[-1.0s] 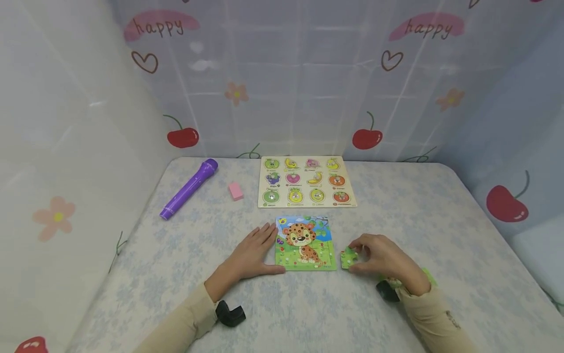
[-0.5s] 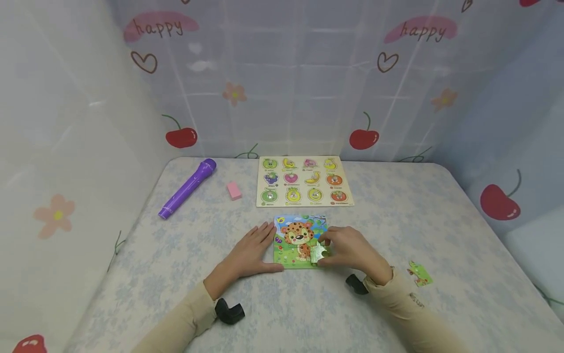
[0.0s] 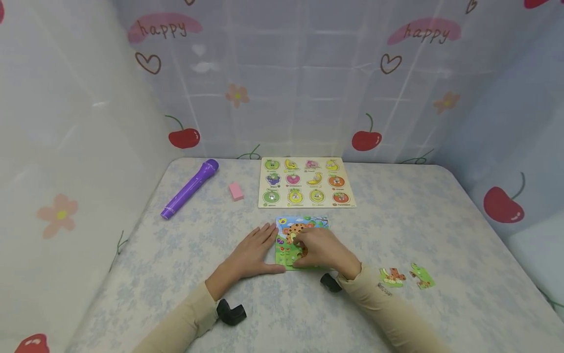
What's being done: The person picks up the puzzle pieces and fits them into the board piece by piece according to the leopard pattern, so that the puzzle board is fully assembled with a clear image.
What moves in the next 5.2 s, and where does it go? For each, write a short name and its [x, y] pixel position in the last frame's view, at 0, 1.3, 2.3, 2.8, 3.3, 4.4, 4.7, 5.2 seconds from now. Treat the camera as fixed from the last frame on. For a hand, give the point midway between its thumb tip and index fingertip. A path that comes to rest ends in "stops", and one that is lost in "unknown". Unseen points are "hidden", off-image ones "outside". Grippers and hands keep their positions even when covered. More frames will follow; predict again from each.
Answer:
right hand: [297, 257] [288, 256] [288, 255] [288, 254] [289, 254] [346, 262] [365, 268] [392, 276]

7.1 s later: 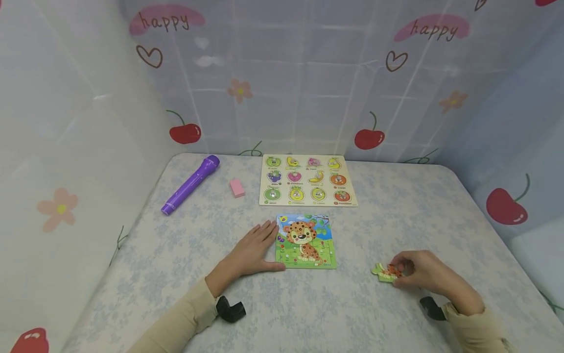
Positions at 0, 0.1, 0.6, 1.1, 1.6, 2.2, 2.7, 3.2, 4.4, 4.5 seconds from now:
leopard body puzzle piece: [388, 273] [384, 271] [371, 265] [351, 259] [324, 255] [309, 252] stops
right hand: [393, 277] [391, 276] [376, 269] [358, 263] [330, 257] [314, 257] [311, 257] [311, 256] [315, 260] [317, 260]

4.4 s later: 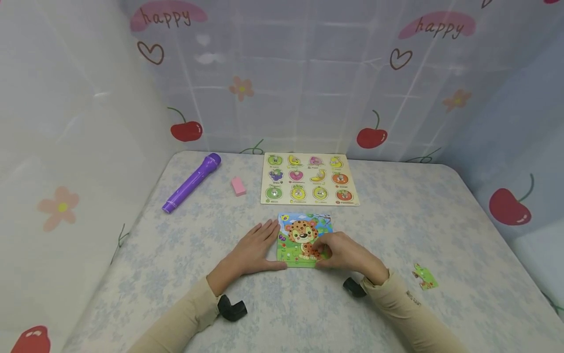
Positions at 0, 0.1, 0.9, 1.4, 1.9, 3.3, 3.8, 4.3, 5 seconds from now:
right hand: [317, 260] [319, 260] [356, 262] [382, 266] [416, 276] [424, 280] [428, 281] [427, 281] [417, 275]

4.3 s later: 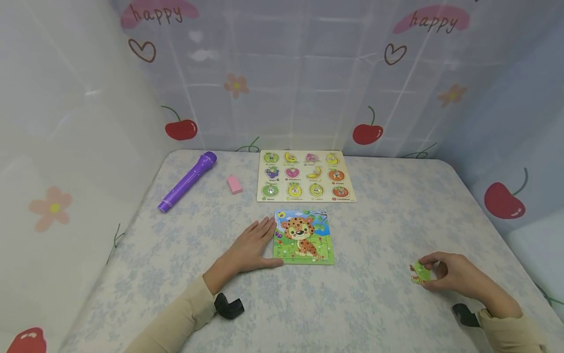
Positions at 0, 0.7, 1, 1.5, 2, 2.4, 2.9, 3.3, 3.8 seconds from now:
green puzzle piece with orange edge: [420, 273] [411, 268] [399, 262] [379, 253] [352, 247] [332, 250] [322, 249] stops
right hand: [423, 276] [412, 270] [401, 264] [382, 253] [354, 248] [336, 250] [324, 251] stops

